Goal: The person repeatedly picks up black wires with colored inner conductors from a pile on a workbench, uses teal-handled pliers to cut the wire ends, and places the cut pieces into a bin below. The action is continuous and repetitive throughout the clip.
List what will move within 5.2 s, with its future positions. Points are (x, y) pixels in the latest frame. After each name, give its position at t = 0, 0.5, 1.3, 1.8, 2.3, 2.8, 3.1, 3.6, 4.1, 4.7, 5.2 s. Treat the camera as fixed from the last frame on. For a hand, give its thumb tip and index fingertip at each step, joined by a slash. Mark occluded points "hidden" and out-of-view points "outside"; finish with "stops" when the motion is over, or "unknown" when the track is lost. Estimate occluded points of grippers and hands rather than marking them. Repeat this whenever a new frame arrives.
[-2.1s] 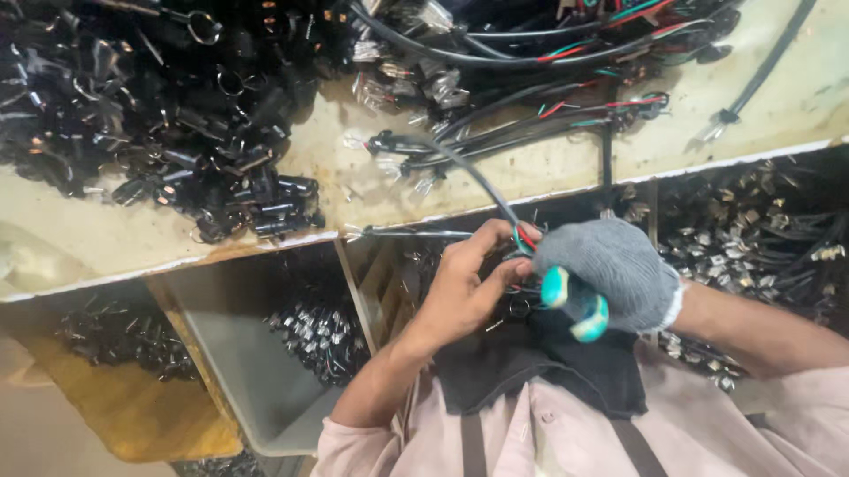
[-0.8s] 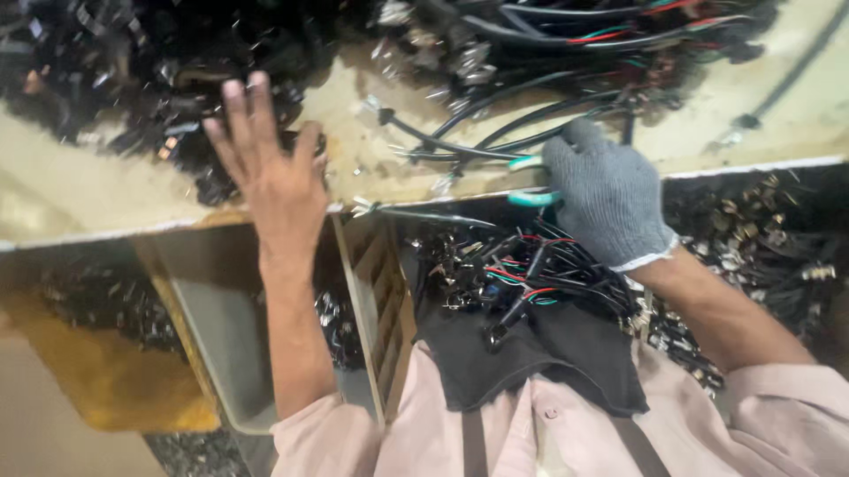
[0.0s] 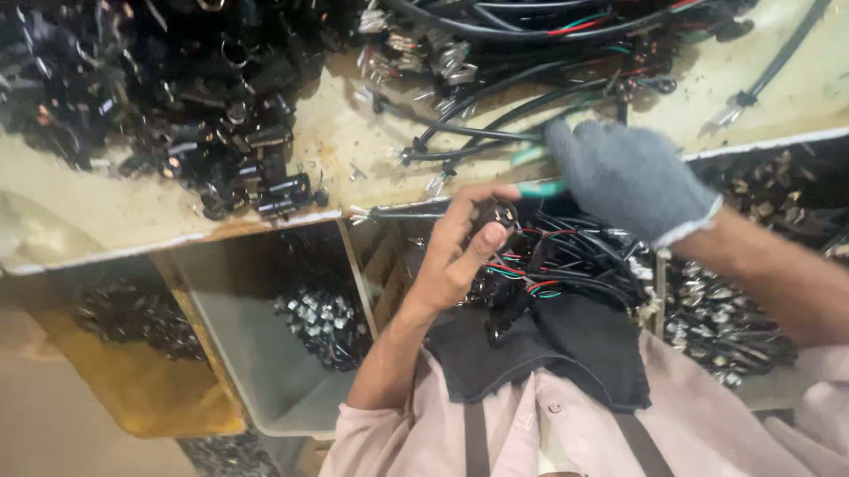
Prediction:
teal-handled pliers: (541, 174) (671, 214) (617, 163) (591, 139) (552, 171) (576, 120) (660, 270) (765, 273) outside (592, 144) (579, 198)
black cable with colored wires: (464, 130) (473, 148) (680, 195) hidden hidden hidden hidden hidden hidden hidden hidden
black cable with colored wires: hidden (502, 134) (502, 134) (502, 134) (477, 128) (492, 89) (494, 156) (486, 184) hidden hidden hidden
black cable with colored wires: hidden hidden hidden hidden hidden hidden (510, 81) (510, 81) (510, 81) (510, 81) (443, 237)
black ignition switch: (499, 216) (524, 238) (556, 265) hidden hidden hidden hidden hidden hidden hidden hidden
black ignition switch: hidden hidden hidden hidden hidden hidden (516, 245) (535, 269) hidden hidden hidden
black ignition switch: hidden hidden hidden hidden hidden (310, 162) (310, 162) (310, 162) (310, 162) (472, 222) (512, 231)
left hand: (503, 231)/(513, 201) (536, 244)/(537, 215) (584, 284)/(591, 230) (393, 284)/(410, 261) (354, 154)/(337, 127) (466, 150)/(432, 121) (491, 257)/(499, 227) (530, 268)/(539, 239) (473, 264)/(482, 225) (498, 249)/(495, 183) (523, 235)/(517, 209)
right hand: (568, 153)/(566, 127) (580, 241)/(578, 216) (586, 222)/(585, 194) (603, 128)/(594, 108) (579, 156)/(575, 146) (568, 130)/(579, 98) (537, 257)/(546, 249) (624, 291)/(622, 264) outside (563, 162)/(577, 89) (547, 202)/(549, 164)

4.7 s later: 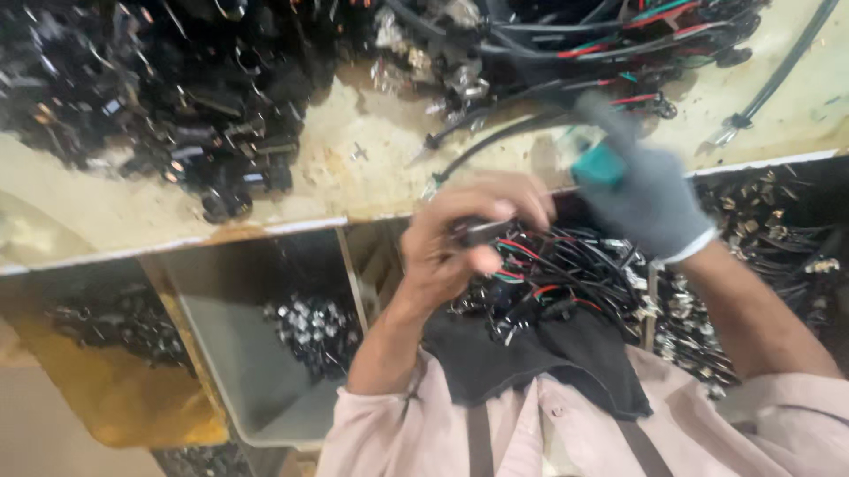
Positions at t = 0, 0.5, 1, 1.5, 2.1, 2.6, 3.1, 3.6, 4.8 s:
teal-handled pliers: (594, 159) (584, 211) (675, 145) (566, 179) (571, 171) (617, 236) (791, 269) (647, 127) (674, 236)
black cable with colored wires: (511, 101) (445, 247) (577, 225) hidden hidden hidden hidden hidden hidden
black cable with colored wires: (524, 126) (524, 126) (524, 126) (488, 175) (508, 178) (456, 235) (476, 264) hidden hidden
black cable with colored wires: hidden hidden hidden (577, 114) (577, 114) (577, 114) (577, 114) (585, 111) (515, 155)
black ignition switch: (480, 232) (515, 241) hidden hidden hidden hidden hidden hidden hidden
black ignition switch: hidden hidden hidden hidden (516, 228) (518, 249) (554, 288) hidden hidden
left hand: (506, 259)/(502, 195) (526, 246)/(520, 220) (513, 303)/(555, 249) (299, 75)/(286, 46) (517, 236)/(532, 214) (538, 244)/(539, 220) (566, 298)/(571, 256) (361, 96)/(312, 75) (537, 252)/(531, 218)
right hand: (566, 176)/(580, 106) (553, 214)/(555, 177) (617, 147)/(626, 133) (594, 192)/(582, 166) (598, 178)/(583, 135) (576, 251)/(574, 238) (640, 255)/(639, 221) (664, 151)/(658, 111) (609, 222)/(606, 211)

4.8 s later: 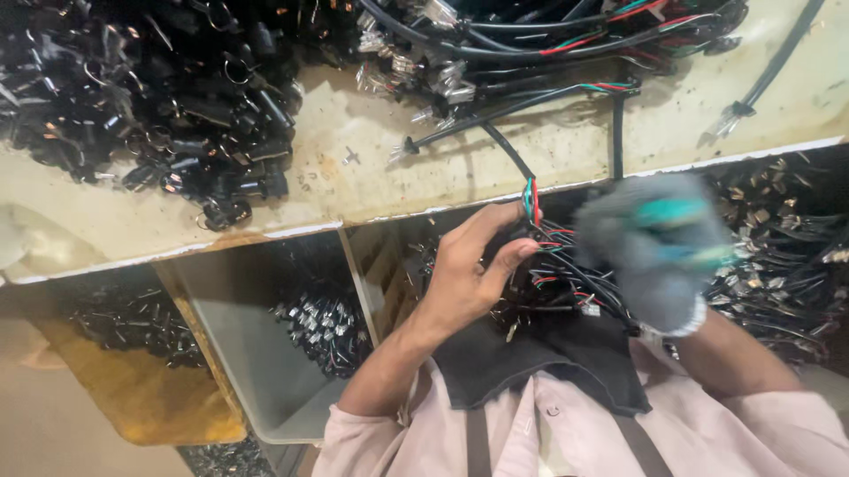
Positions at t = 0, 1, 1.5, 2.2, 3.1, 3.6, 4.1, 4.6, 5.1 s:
teal-handled pliers: (674, 233) (509, 106) (562, 168) (602, 115) (705, 134) (553, 155) (556, 302) (673, 145) (609, 89)
black cable with colored wires: (511, 154) (751, 353) hidden hidden hidden hidden hidden hidden hidden
black cable with colored wires: (497, 114) (467, 131) (456, 137) (454, 130) (504, 205) (558, 311) hidden hidden hidden
black cable with colored wires: hidden hidden hidden hidden hidden (520, 114) (508, 165) (507, 169) hidden
black ignition switch: hidden hidden hidden (453, 207) (577, 270) hidden hidden hidden hidden
black ignition switch: hidden hidden hidden hidden hidden (340, 103) (513, 245) (517, 269) hidden
left hand: (534, 252)/(527, 218) (541, 319)/(567, 256) (324, 40)/outside (437, 221)/(460, 180) (562, 300)/(579, 252) (370, 113)/(351, 83) (526, 246)/(531, 217) (520, 280)/(517, 233) (473, 265)/(480, 259)
right hand: (606, 220)/(603, 209) (527, 104)/(520, 73) (586, 177)/(574, 152) (547, 156)/(553, 152) (566, 162)/(595, 126) (587, 141)/(587, 124) (559, 280)/(544, 263) (544, 197)/(546, 187) (643, 88)/(642, 66)

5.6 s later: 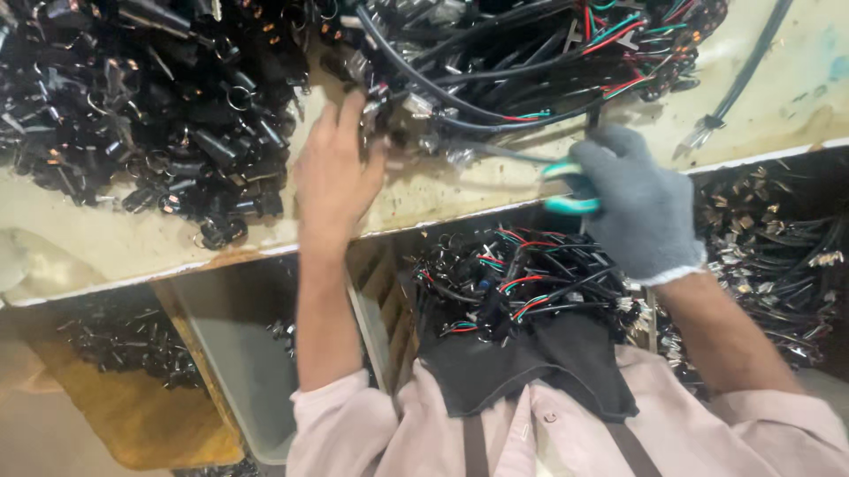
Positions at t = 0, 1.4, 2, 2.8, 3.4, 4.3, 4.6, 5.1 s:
teal-handled pliers: (572, 187) (747, 249) (485, 226) (611, 114) (613, 186) (777, 215) (678, 125) (582, 194)
black cable with colored wires: (504, 152) (452, 225) hidden hidden hidden hidden hidden hidden
black cable with colored wires: hidden hidden hidden (521, 146) (529, 132) (489, 168) (492, 169) (517, 151)
black ignition switch: (374, 117) (512, 275) hidden hidden hidden hidden hidden hidden
black ignition switch: hidden hidden hidden (310, 76) (482, 237) (531, 242) (545, 239) hidden
left hand: (373, 142)/(351, 93) (517, 279)/(514, 247) (354, 179)/(356, 148) (313, 106)/(293, 79) (490, 235)/(495, 219) (539, 240)/(547, 220) (557, 245)/(550, 212) (335, 113)/(307, 68)
right hand: (576, 179)/(581, 151) (567, 256)/(569, 227) (494, 190)/(494, 172) (624, 123)/(632, 100) (645, 178)/(643, 158) (594, 207)/(591, 206) (591, 153)/(593, 142) (621, 168)/(616, 153)

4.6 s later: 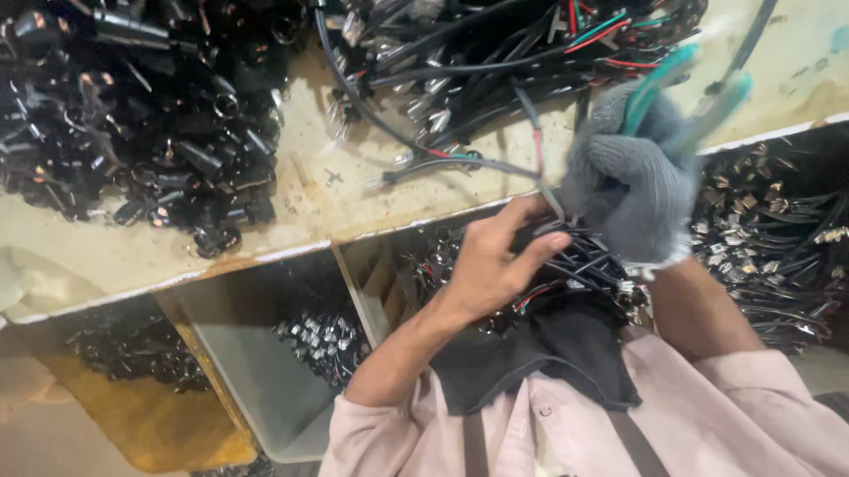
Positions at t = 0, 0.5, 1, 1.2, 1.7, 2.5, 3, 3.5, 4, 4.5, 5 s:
teal-handled pliers: (673, 110) (577, 184) (569, 164) (565, 138) (675, 85) (580, 251) (614, 206) (671, 85) (562, 126) (494, 152) (484, 203)
black cable with colored wires: (484, 163) (510, 143) (504, 140) hidden hidden hidden hidden hidden hidden hidden hidden
black cable with colored wires: hidden hidden hidden (508, 121) (516, 99) (470, 122) (453, 153) (454, 212) (478, 155) (576, 343) (571, 323)
black cable with colored wires: (358, 106) (358, 106) (358, 106) (358, 106) (358, 106) (358, 106) (358, 106) (358, 106) (358, 106) (358, 106) (394, 161)
black ignition switch: hidden hidden hidden hidden (312, 155) (510, 226) (512, 228) (518, 226) (496, 266) (481, 319) (474, 346)
left hand: (554, 238)/(546, 204) (319, 114)/(286, 69) (328, 125)/(305, 111) (325, 88)/(289, 66) (325, 162)/(300, 111) (501, 202)/(518, 203) (502, 181)/(527, 201) (494, 193)/(523, 213) (503, 210)/(535, 153) (516, 342)/(537, 314) (342, 136)/(317, 107)
right hand: (584, 143)/(585, 131) (617, 155)/(611, 140) (601, 146)/(592, 122) (589, 140)/(580, 100) (611, 108)/(619, 91) (533, 242)/(527, 231) (563, 230)/(562, 212) (581, 143)/(599, 135) (498, 39)/(494, 28) (519, 141)/(502, 120) (516, 201)/(503, 179)

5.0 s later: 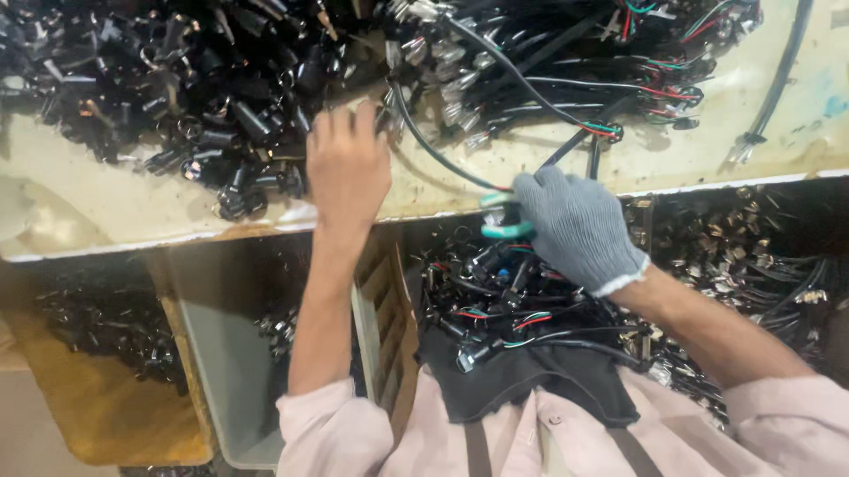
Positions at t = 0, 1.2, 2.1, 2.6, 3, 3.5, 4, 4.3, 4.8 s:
teal-handled pliers: (507, 216) (696, 183) (663, 188) (773, 246) (680, 200) (608, 164) (618, 179) (590, 187) (593, 227)
black cable with colored wires: (438, 156) (517, 216) hidden hidden hidden hidden hidden hidden hidden
black cable with colored wires: hidden hidden (514, 104) (458, 182) hidden hidden hidden hidden hidden
black cable with colored wires: hidden hidden hidden hidden hidden (517, 146) (521, 155) (505, 154) (475, 172)
black ignition switch: hidden (363, 127) (514, 239) (527, 269) hidden hidden hidden hidden hidden
black ignition switch: hidden hidden hidden hidden hidden hidden (384, 137) (511, 229) (523, 250)
left hand: (383, 134)/(367, 102) (562, 310)/(570, 265) (512, 245)/(522, 215) (531, 270)/(525, 240) (498, 299)/(537, 248) (386, 5)/outside (402, 138)/(381, 112) (518, 239)/(515, 197) (533, 255)/(532, 224)
right hand: (537, 219)/(529, 196) (577, 215)/(582, 223) (619, 200)/(621, 176) (607, 240)/(604, 238) unknown

